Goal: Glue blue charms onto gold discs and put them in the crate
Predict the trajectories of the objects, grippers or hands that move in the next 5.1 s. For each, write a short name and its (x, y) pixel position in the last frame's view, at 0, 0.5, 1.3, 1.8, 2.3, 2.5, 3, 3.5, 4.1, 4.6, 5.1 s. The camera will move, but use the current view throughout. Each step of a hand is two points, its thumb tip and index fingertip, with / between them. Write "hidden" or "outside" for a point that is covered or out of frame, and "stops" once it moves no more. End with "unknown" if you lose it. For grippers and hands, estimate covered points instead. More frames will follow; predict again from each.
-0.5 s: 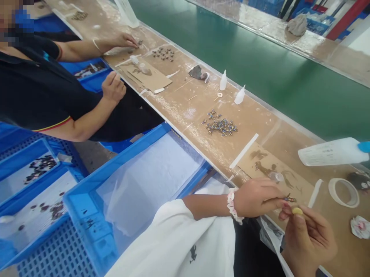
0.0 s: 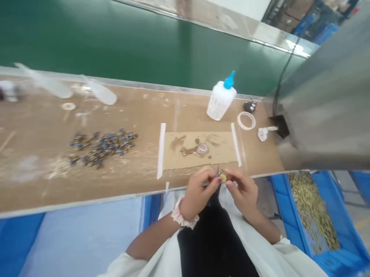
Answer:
gold disc: (223, 178) (225, 179) (217, 170) (215, 170) (210, 173) (206, 169) (194, 158) stops
blue and gold charm: (219, 174) (230, 176) (219, 170) (219, 168) (213, 168) (216, 158) (206, 145) (206, 146) (207, 146) (206, 146) (212, 144)
left hand: (219, 176)/(217, 185) (222, 180)/(220, 186) (216, 169)/(215, 175) (216, 177)/(213, 172) (213, 177)/(213, 168) (207, 172)/(207, 166) (196, 160)/(195, 158) stops
right hand: (226, 182)/(224, 173) (231, 175)/(230, 173) (223, 168)/(221, 168) (223, 164)/(219, 167) (215, 162)/(212, 170) (219, 154)/(218, 158) (208, 144)/(208, 145) (208, 146)/(207, 148) (209, 147)/(208, 146) (207, 147)/(207, 147) (214, 144)/(215, 145)

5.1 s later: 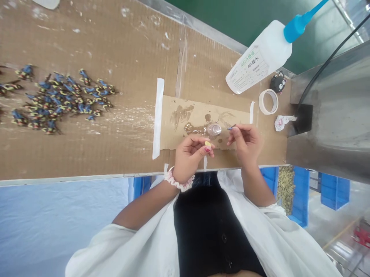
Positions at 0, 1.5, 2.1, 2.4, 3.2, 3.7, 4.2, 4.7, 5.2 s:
gold disc: (208, 144) (236, 188) (237, 192) (235, 191) (236, 180) stops
blue and gold charm: (231, 128) (249, 191) (246, 195) (243, 195) (246, 190) (246, 189) (244, 190) stops
left hand: (210, 147)/(206, 143) (235, 197)/(239, 186) (236, 199)/(243, 189) (234, 199)/(240, 190) (229, 180)/(238, 180) (229, 180)/(236, 185) (231, 181)/(233, 191) (228, 181)/(233, 187) (232, 185)/(238, 182)
right hand: (235, 129)/(235, 129) (253, 204)/(258, 193) (247, 204)/(253, 199) (244, 203)/(250, 200) (248, 199)/(250, 201) (248, 198)/(249, 201) (244, 199)/(245, 198) (242, 197)/(242, 198) (241, 196)/(242, 197)

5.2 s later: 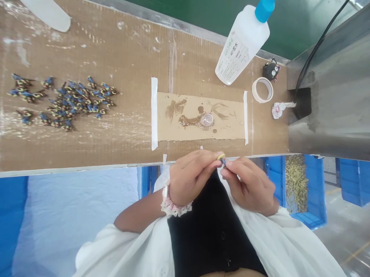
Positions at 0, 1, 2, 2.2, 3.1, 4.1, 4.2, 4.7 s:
gold disc: (221, 156) (226, 155) (226, 155) (226, 156) (229, 166) (229, 173) stops
left hand: (218, 163)/(223, 160) (223, 162)/(227, 160) (225, 161)/(226, 161) (225, 158)/(226, 160) (232, 163)/(223, 169) (233, 169)/(220, 173) (233, 170)/(221, 174) (232, 167)/(219, 172)
right hand: (225, 171)/(221, 168) (230, 168)/(229, 166) (228, 171)/(230, 170) (228, 172)/(231, 170) (233, 163)/(232, 163) (235, 170)/(231, 173) (233, 170)/(231, 170) (228, 166)/(225, 172)

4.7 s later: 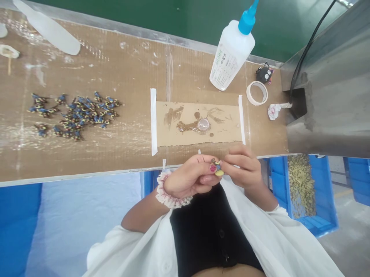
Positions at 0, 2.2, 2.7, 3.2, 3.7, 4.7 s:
gold disc: (219, 173) hidden (213, 161) (214, 159) (212, 159) (194, 160)
blue and gold charm: (217, 165) (211, 175) (213, 170) (215, 167) (213, 167) (197, 156)
left hand: (223, 168)/(213, 174) (213, 176)/(213, 171) (210, 163)/(213, 165) (211, 162)/(213, 162) (209, 162)/(212, 163) (195, 163)/(195, 156)
right hand: (221, 168)/(217, 173) (215, 170)/(208, 171) (220, 162)/(216, 152) (213, 180)/(215, 161) (212, 179)/(213, 161) (200, 153)/(197, 154)

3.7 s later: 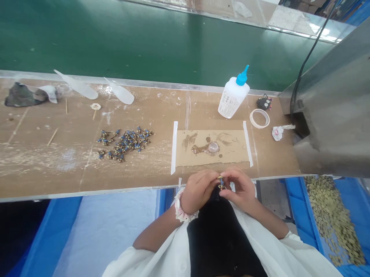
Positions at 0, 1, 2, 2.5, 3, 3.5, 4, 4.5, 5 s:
gold disc: (220, 177) (205, 178) hidden hidden hidden hidden hidden hidden hidden
blue and gold charm: (221, 184) (209, 175) (113, 196) hidden hidden hidden hidden hidden hidden
left hand: (218, 180)/(221, 181) (207, 180)/(207, 175) (112, 192)/(112, 193) (117, 184)/(115, 185) stops
right hand: (220, 195)/(221, 179) (211, 172)/(208, 173) (177, 199)/(178, 196) (172, 199)/(175, 196) (172, 195)/(173, 194) stops

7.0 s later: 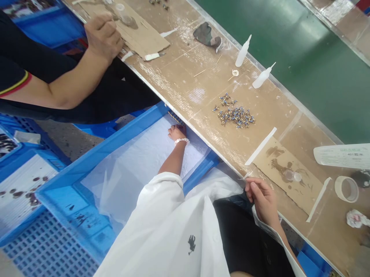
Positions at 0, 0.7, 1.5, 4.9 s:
right hand: (251, 183)/(247, 182) (251, 183)/(246, 181) (252, 184)/(247, 183) outside

